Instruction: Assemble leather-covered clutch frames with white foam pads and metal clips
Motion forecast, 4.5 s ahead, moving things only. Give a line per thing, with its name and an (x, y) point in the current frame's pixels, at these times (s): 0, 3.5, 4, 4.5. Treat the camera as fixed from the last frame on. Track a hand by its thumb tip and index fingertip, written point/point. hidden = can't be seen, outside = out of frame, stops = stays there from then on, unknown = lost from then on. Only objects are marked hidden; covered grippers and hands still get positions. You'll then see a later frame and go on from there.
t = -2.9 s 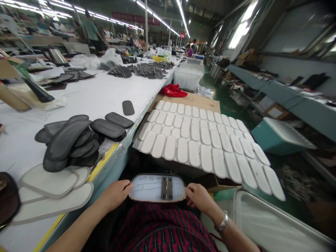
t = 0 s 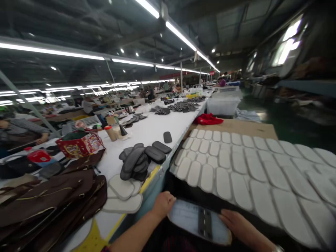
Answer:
oval leather-covered clutch frame: (198, 223) hidden (187, 212) (195, 218)
white oval foam pad: (121, 187) (108, 210) (154, 215) (197, 220)
left hand: (174, 199)/(172, 208) (99, 228)/(105, 221) (148, 221)/(152, 203) unknown

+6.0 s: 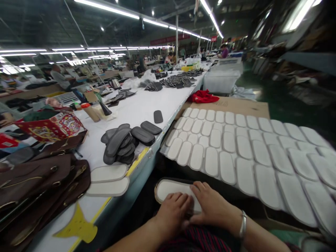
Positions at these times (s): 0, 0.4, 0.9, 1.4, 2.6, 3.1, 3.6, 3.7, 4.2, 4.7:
oval leather-covered clutch frame: (180, 197) (183, 197) (184, 197) (184, 198) (184, 197) (182, 199) (182, 200) (182, 199) (182, 197) (186, 201)
white oval foam pad: (180, 195) (182, 196) (183, 197) (182, 198) (183, 197) (182, 198) (183, 198) (183, 198) (182, 197) (185, 201)
left hand: (191, 226)/(193, 198) (197, 231)/(207, 203) (198, 220)/(207, 205) (199, 232)/(206, 207) (200, 229)/(206, 205) (204, 240)/(205, 206) (155, 183)/(155, 186) (156, 185)/(157, 187) (160, 186)/(159, 177) (189, 196)/(198, 189)
right hand: (195, 215)/(190, 188) (236, 190)/(230, 178) (220, 197)/(220, 203) (216, 207)/(216, 212) (218, 204)/(217, 210) (208, 203)/(214, 210) (207, 203)/(214, 209) (208, 202)/(215, 208) (207, 202)/(213, 203) (206, 202)/(200, 190)

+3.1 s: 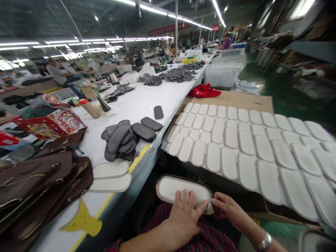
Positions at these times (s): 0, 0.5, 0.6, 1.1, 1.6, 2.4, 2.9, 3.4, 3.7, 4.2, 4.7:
left hand: (208, 234)/(208, 201) (157, 180)/(157, 182) (159, 181)/(159, 183) (162, 182)/(161, 173) (192, 192)/(201, 185) (168, 186)/(177, 177) (167, 186)/(172, 180) (168, 187)/(174, 178) (170, 189)/(175, 181) (192, 222)/(191, 207) (189, 212)/(193, 209)
right hand: (211, 198)/(217, 205) (210, 198)/(217, 205) (211, 198)/(217, 204) (210, 197)/(215, 198) (209, 197)/(203, 185) (182, 177)/(184, 185) (171, 177)/(169, 181) (176, 175)/(178, 184) (183, 178)/(179, 178) (206, 217)/(199, 215) (208, 214)/(207, 219)

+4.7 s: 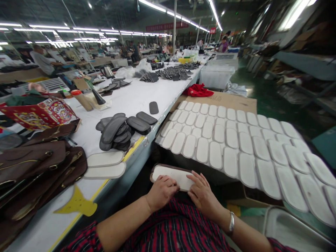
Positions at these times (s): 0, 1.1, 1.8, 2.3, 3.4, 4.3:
yellow plastic scraper: (78, 204) (78, 204) (78, 204) (78, 204) (177, 167) (172, 170)
left hand: (177, 190)/(181, 189) (157, 182)/(154, 164) (158, 181)/(154, 166) (111, 224)/(105, 196) (147, 165)/(154, 163) (151, 165)/(157, 165)
right hand: (192, 192)/(192, 196) (162, 187)/(163, 160) (173, 191)/(166, 163) unknown

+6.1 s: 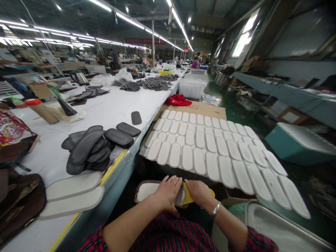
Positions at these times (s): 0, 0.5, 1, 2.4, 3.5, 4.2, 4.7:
yellow plastic scraper: (191, 194) (199, 196) (193, 200) (194, 200) (191, 202) (189, 202) (186, 204)
left hand: (183, 219)/(183, 180) (176, 217)/(175, 177) (186, 223)/(182, 180) (182, 215)/(181, 182) (177, 216)/(182, 179) (176, 213)/(188, 178) (177, 214)/(186, 183)
right hand: (186, 184)/(188, 188) (195, 184)/(197, 191) (189, 189)/(190, 194) (195, 188)/(195, 197) (193, 188)/(192, 198) (192, 190)/(192, 198) (189, 193)/(189, 200)

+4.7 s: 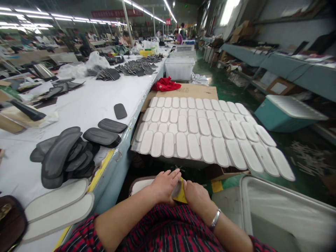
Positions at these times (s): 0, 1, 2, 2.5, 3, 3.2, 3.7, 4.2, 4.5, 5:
oval leather-covered clutch frame: (156, 189) (157, 190) (156, 191) (158, 192) (159, 193) (158, 193) (156, 193) (156, 197) stops
yellow plastic scraper: (183, 193) (205, 169) (199, 175) (180, 175) (164, 174) (158, 174) (184, 218) (155, 229) (135, 236) (122, 234)
left hand: (174, 207)/(181, 175) (177, 209)/(177, 176) (182, 211)/(188, 183) (165, 200)/(166, 175) (118, 194)/(132, 184) (114, 196)/(131, 183) (142, 202)/(129, 184) (125, 205)/(129, 186) (109, 201)/(128, 184) (119, 181)/(139, 180)
right hand: (184, 184)/(185, 190) (201, 162)/(198, 165) (200, 164)/(194, 170) unknown

